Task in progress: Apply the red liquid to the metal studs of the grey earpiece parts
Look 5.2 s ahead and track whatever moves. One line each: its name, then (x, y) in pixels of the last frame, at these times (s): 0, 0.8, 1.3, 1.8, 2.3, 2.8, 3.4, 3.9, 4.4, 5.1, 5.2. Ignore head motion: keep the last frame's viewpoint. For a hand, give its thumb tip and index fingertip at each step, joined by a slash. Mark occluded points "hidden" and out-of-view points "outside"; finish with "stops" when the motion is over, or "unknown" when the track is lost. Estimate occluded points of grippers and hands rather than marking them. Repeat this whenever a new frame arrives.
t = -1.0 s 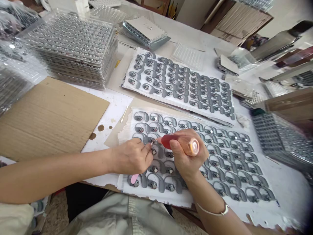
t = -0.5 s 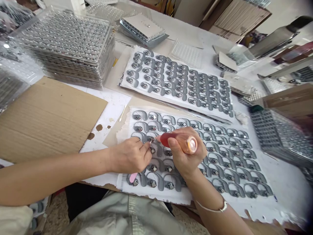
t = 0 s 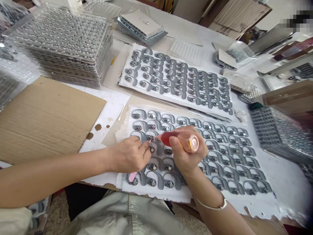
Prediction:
red liquid squeeze bottle: (178, 140) (177, 143) (177, 146) (176, 148) (174, 149) (173, 148) (236, 132) (213, 107) (182, 119) (174, 122) (174, 122)
thin pink pick tool: (139, 163) (138, 159) (136, 155) (136, 150) (134, 143) (134, 139) (134, 137) (144, 150) (143, 151) stops
left hand: (148, 151)/(147, 150) (148, 148)/(145, 150) (144, 146)/(143, 147) (145, 146)/(145, 146) (144, 143)/(146, 143) (144, 141)/(147, 141) (144, 140)/(146, 140) (152, 136)/(151, 138) (151, 140)/(150, 138) stops
right hand: (169, 135)/(176, 135) (167, 138)/(176, 139) (166, 141)/(175, 141) (165, 143)/(173, 143) (164, 144)/(172, 142) (162, 144)/(170, 141) (256, 114)/(231, 125) (229, 88)/(213, 101) (175, 116)/(177, 114) (165, 119)/(169, 117) (165, 119)/(169, 118)

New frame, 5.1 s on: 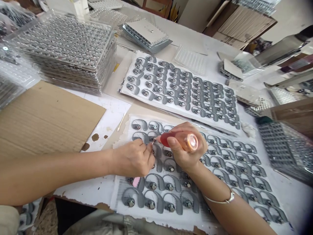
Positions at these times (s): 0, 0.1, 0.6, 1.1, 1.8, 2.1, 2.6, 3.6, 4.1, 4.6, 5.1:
red liquid squeeze bottle: (177, 140) (177, 140) (178, 140) (179, 140) (182, 139) (183, 141) (183, 142) (182, 144) (182, 144) (181, 145) (180, 147)
thin pink pick tool: (142, 168) (142, 168) (142, 166) (142, 167) (142, 167) (142, 167) (141, 165) (140, 163) (138, 151) (137, 148) (136, 142)
left hand: (151, 156)/(148, 154) (151, 156)/(149, 154) (151, 155)/(149, 154) (150, 155)/(149, 153) (150, 154)/(149, 152) (150, 154)/(149, 153) (150, 153)/(149, 152) (150, 150)/(148, 152) (148, 146)/(148, 146) stops
right hand: (166, 136)/(172, 134) (166, 136)/(172, 135) (168, 134)/(173, 135) (169, 135)/(174, 134) (171, 133)/(177, 136) (171, 135)/(179, 137) (171, 138)/(177, 138) (170, 138)/(177, 141) stops

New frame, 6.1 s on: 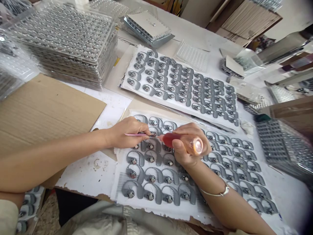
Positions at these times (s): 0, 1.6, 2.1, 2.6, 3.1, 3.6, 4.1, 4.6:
red liquid squeeze bottle: (181, 142) (184, 129) (178, 131) (205, 114) (191, 104) (181, 116) (177, 118) (178, 117)
thin pink pick tool: (137, 134) hidden hidden hidden (143, 143) (145, 146) stops
right hand: (172, 139)/(175, 134) (193, 112)/(182, 122) (184, 116)/(178, 125) (222, 94)/(198, 108) (203, 86)/(192, 99) (173, 110)/(177, 110) (167, 113)/(173, 113) (168, 112)/(175, 114)

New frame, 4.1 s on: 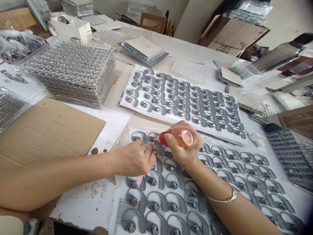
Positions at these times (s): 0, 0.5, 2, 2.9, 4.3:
red liquid squeeze bottle: (175, 138) (175, 138) (178, 139) (182, 140) (179, 142)
thin pink pick tool: (144, 168) (144, 167) (144, 167) (143, 167) (139, 151)
left hand: (150, 155)/(151, 153) (150, 155)/(151, 153) (150, 154)/(151, 152) (150, 153)/(150, 152) (148, 147)/(150, 147)
right hand: (164, 133)/(170, 132) (165, 132)/(172, 133) (168, 132)/(174, 135) (173, 133)/(179, 136) (168, 137)/(175, 139)

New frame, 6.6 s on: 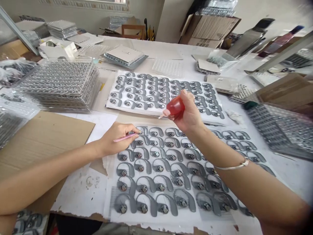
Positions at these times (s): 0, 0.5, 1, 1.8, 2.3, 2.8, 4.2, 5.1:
red liquid squeeze bottle: (176, 106) (180, 128) (172, 130) (173, 130) (173, 130) (177, 130) (176, 131) (176, 133)
thin pink pick tool: (126, 137) (148, 157) (148, 159) (148, 158) (148, 158) (148, 158) (147, 157) (143, 142)
left hand: (138, 136)/(140, 135) (153, 145)/(153, 145) (154, 146)/(152, 146) (153, 147)/(153, 145) (153, 146)/(153, 145) (154, 146)/(152, 145) (153, 143)/(152, 145) (152, 139)/(153, 140)
right hand: (180, 92)/(179, 101) (171, 125)/(175, 123) (164, 127)/(168, 126) (163, 128)/(168, 126) (164, 127)/(169, 126) (169, 127)/(173, 125) (166, 127)/(171, 129) (166, 129)/(172, 131)

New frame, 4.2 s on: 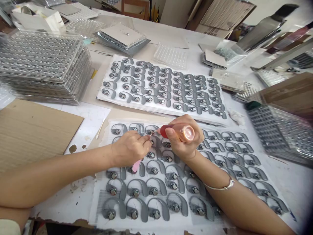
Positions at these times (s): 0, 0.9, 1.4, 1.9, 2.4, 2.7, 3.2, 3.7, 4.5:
red liquid squeeze bottle: (176, 132) (176, 135) (175, 136) (174, 136) (184, 125) (208, 106) (192, 145) (174, 149) (171, 149)
thin pink pick tool: (140, 157) (137, 141) (134, 133) (134, 131) (133, 130) (136, 134) (134, 170) stops
left hand: (148, 143)/(147, 144) (148, 138)/(149, 139) (145, 135)/(147, 135) (146, 134)/(147, 134) (146, 134)/(147, 134) (147, 136)/(147, 136) (147, 156)/(143, 158) stops
right hand: (166, 127)/(171, 129) (165, 130)/(172, 132) (164, 131)/(170, 133) (163, 132)/(168, 132) (186, 115)/(183, 121) (228, 86)/(210, 101) (181, 141)/(184, 137) (163, 146)/(168, 142) (161, 145)/(166, 143)

